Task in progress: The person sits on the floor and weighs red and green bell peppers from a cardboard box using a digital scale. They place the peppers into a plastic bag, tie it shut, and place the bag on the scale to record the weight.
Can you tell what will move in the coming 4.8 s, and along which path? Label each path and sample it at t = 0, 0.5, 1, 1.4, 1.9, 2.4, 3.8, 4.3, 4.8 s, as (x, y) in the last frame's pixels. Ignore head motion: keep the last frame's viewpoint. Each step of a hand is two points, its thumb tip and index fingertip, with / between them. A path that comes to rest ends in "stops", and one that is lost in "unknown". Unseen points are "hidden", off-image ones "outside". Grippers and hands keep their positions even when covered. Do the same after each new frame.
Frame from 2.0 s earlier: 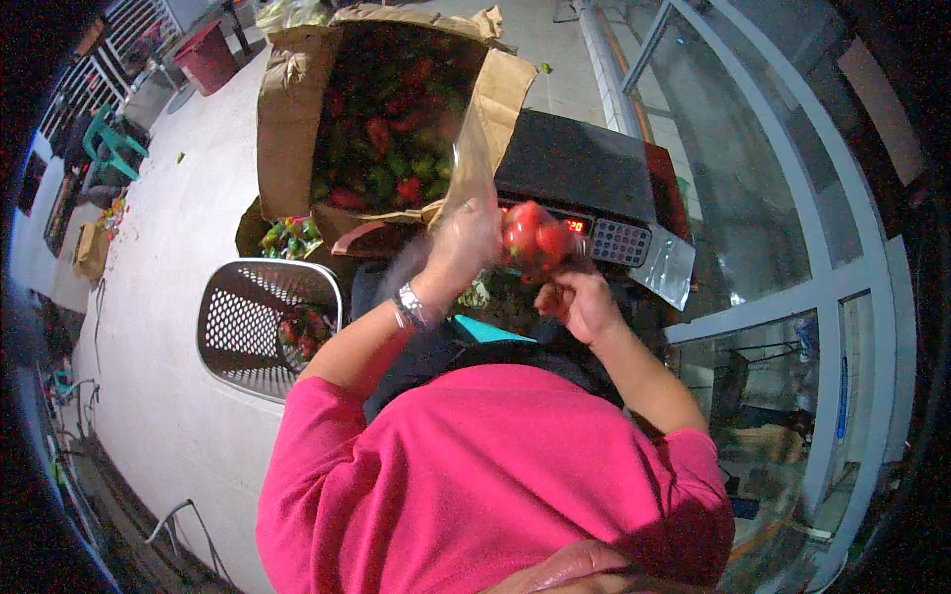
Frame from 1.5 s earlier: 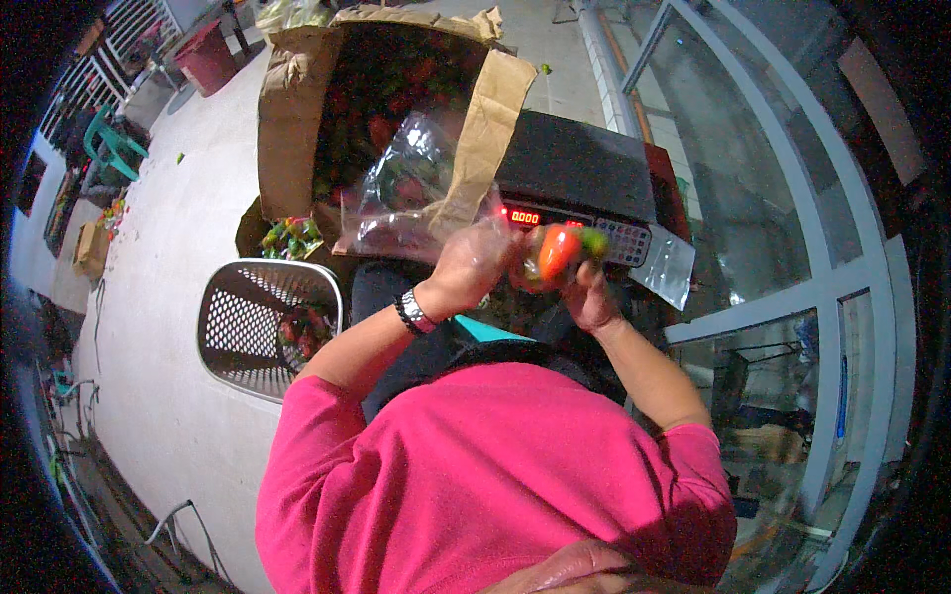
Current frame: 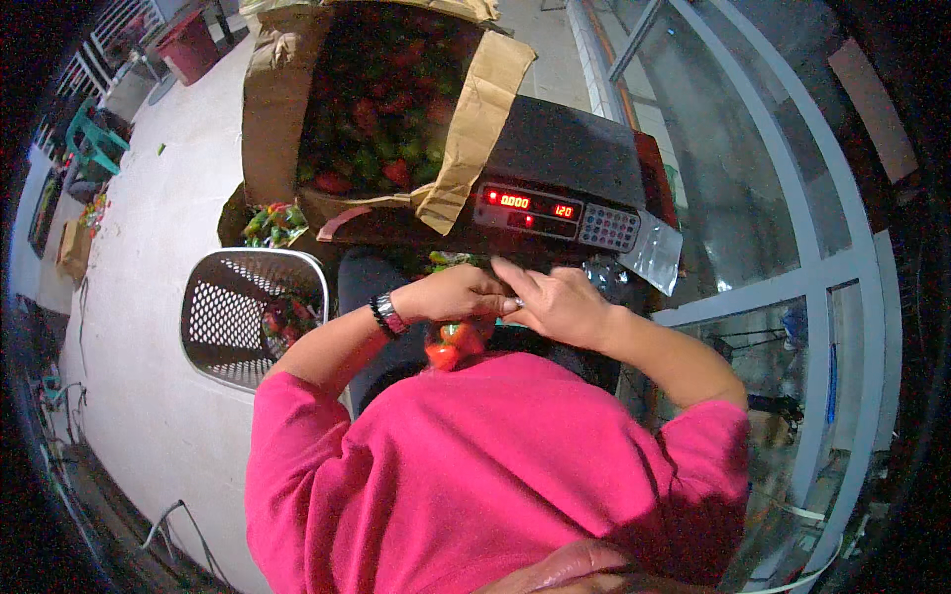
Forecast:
clear plastic bag of peppers: (456, 340) (453, 331) (511, 303) (557, 281) (518, 274) (599, 160) (594, 143) (572, 273) (545, 195)
left hand: (507, 307)/(492, 313) (496, 295)/(496, 307) (512, 244)/(503, 228) (561, 239)/(569, 237) (542, 245)/(540, 230) (581, 381)/(618, 330) (577, 260)/(566, 235) (591, 209)/(594, 209) (548, 155)/(545, 147)
right hand: (510, 330)/(512, 279) (506, 300)/(487, 276) (607, 150)/(616, 142) (592, 137)/(574, 157) (608, 202)/(598, 195) (605, 76)/(620, 69) (642, 82)/(657, 83) (624, 100)/(638, 100) (631, 172)/(627, 198)

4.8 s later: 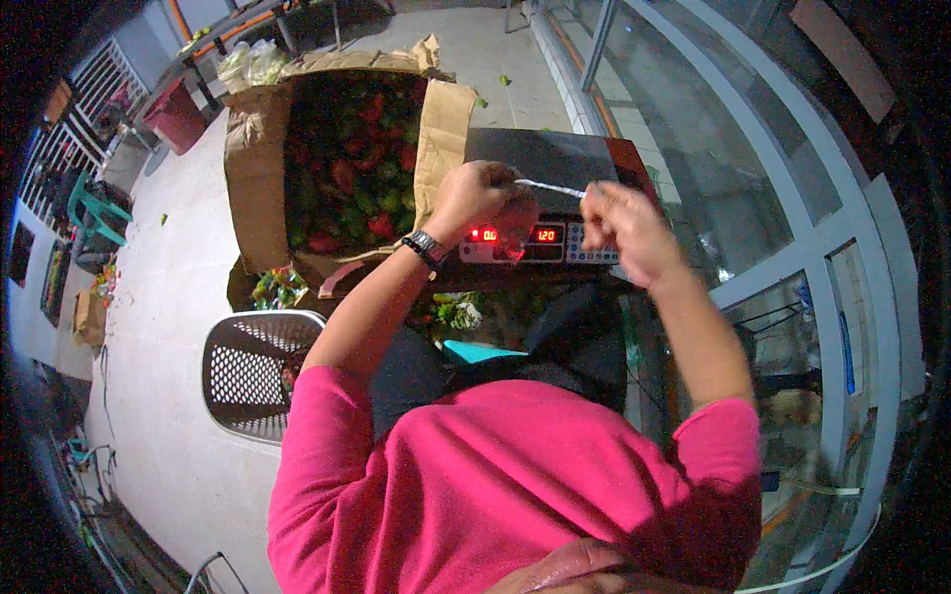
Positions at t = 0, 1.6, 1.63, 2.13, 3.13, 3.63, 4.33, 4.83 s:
clear plastic bag of peppers: (513, 229) (569, 210) (573, 232) (566, 190) (535, 221) (511, 199) stops
left hand: (513, 187)/(510, 179) (522, 209)/(527, 214) (523, 218)/(528, 222) (524, 205)/(531, 208) (521, 201)/(522, 195) (508, 170)/(512, 170) (506, 171)/(508, 171) (510, 164)/(505, 165)
right hand: (588, 191)/(590, 217) (537, 269)/(524, 285) (538, 271)/(525, 286) (548, 262)/(529, 276) (541, 194)/(542, 192) (520, 186)/(517, 177) (513, 172)/(516, 166) (513, 167)/(522, 166)

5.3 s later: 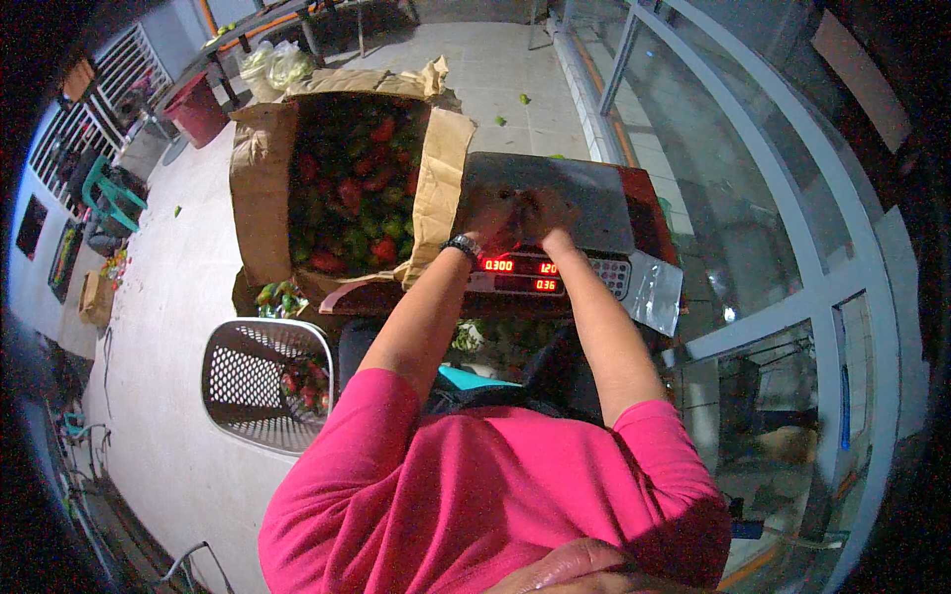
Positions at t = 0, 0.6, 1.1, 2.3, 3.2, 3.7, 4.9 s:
clear plastic bag of peppers: (516, 230) (515, 235) (520, 236) (384, 374) (318, 383) (310, 386) (310, 386)
left hand: (518, 196)/(515, 195) (518, 194)/(521, 201) (525, 204)/(523, 208) (347, 363)/(346, 346) (279, 372)/(281, 369) (331, 273)/(319, 246) (369, 253)/(408, 237)
right hand: (520, 200)/(523, 197) (521, 196)/(529, 198) (520, 193)/(526, 187) (355, 346)/(344, 346) (313, 243)/(311, 229) (336, 189)/(337, 175) (466, 253)/(464, 225)

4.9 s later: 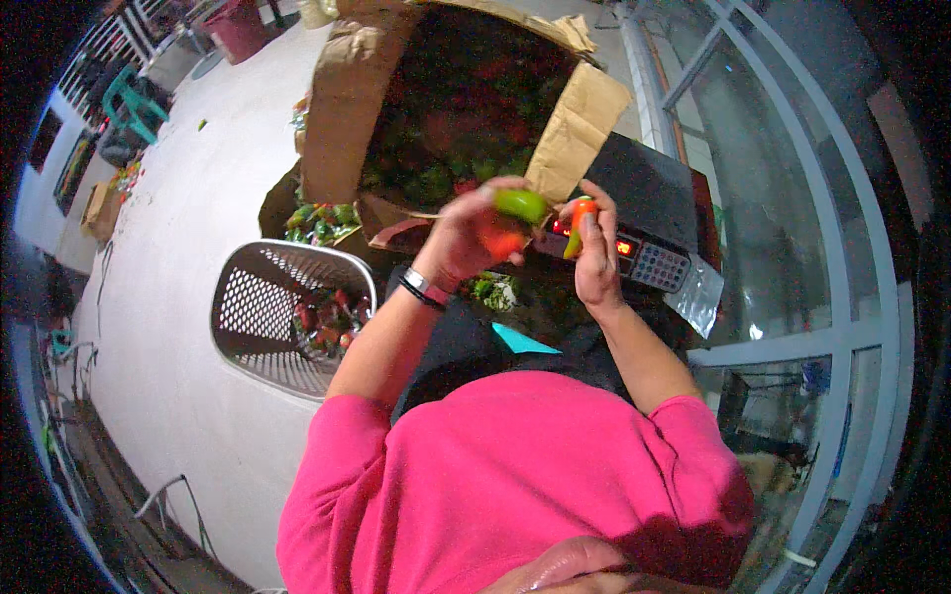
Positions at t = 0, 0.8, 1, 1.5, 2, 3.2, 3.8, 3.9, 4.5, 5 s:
handful of red and green peppers: (510, 221) hidden hidden hidden hidden (600, 180) stops
handful of red and green peppers: (580, 226) hidden hidden hidden hidden (641, 194) stops
left hand: (487, 189)/(527, 183) (646, 176)/(627, 161) (622, 170)/(605, 160) (619, 175)/(610, 163) (614, 237)/(612, 225) (465, 269)/(467, 264) (463, 269)/(465, 264) (462, 270)/(463, 264) (486, 152)/(471, 146) (454, 119)/(453, 126)
right hand: (586, 214)/(583, 186) (619, 197)/(624, 178) (626, 189)/(630, 180) (638, 182)/(642, 167) (543, 100)/(544, 73) (627, 171)/(639, 156) (597, 173)/(606, 150) (587, 176)/(588, 153) (641, 301)/(656, 272) (627, 317)/(638, 291)

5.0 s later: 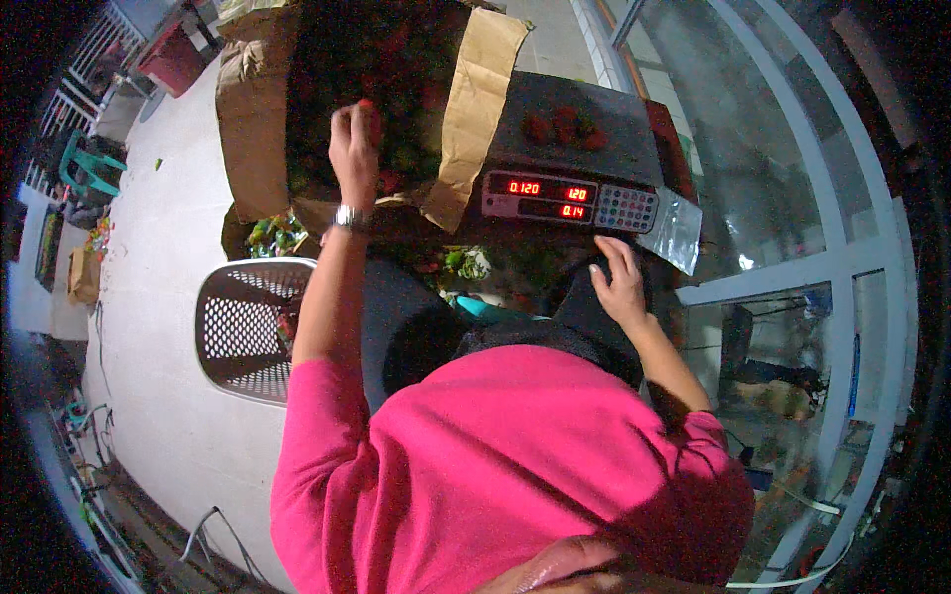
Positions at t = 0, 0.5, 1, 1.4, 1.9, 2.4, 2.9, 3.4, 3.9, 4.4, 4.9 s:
half-red, half-green pepper: (367, 113) (536, 244) (580, 218) (632, 144) (627, 120) (631, 113) (620, 192) (616, 230) (576, 257) (531, 288) (525, 284)
green pepper: hidden hidden hidden hidden hidden hidden (484, 140) (523, 117) (544, 106) stops
left hand: (360, 105)/(365, 111) (502, 226)/(509, 233) (482, 240)/(483, 244) (481, 241)/(481, 242) (410, 190)/(403, 162) (411, 174)/(394, 156) (476, 174)/(476, 115) (554, 116)/(542, 85) (558, 285)/(578, 240) (521, 304)/(523, 275) (514, 297)/(507, 281)
right hand: (595, 268)/(600, 239) (555, 250)/(547, 233) (601, 212)/(577, 215) (638, 138)/(635, 131) (622, 119)/(627, 111) (636, 111)/(636, 112) (633, 177)/(620, 178) (613, 234)/(614, 220) (550, 281)/(547, 255) (527, 282)/(529, 280) (526, 283)/(525, 281)

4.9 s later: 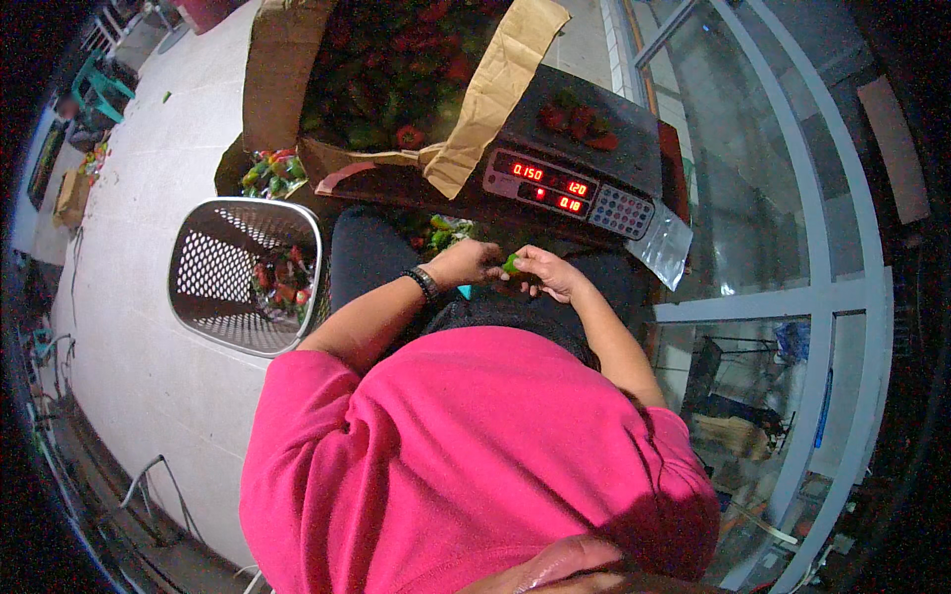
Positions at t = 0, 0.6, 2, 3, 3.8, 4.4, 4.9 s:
half-red, half-green pepper: (513, 266) (605, 163) hidden hidden hidden hidden hidden
small red pepper: (409, 137) (409, 137) (409, 137) (393, 113) (639, 135) hidden hidden
left hand: (500, 276)/(496, 260) (490, 247)/(490, 230) (486, 244)/(481, 235) (403, 123)/(401, 102) (417, 205)/(420, 185) stops
right hand: (515, 265)/(513, 264) (595, 169)/(596, 153) (623, 123)/(621, 114) (432, 58)/(422, 37) (629, 137)/(640, 119) (585, 88)/(579, 100) (597, 81)/(590, 91)

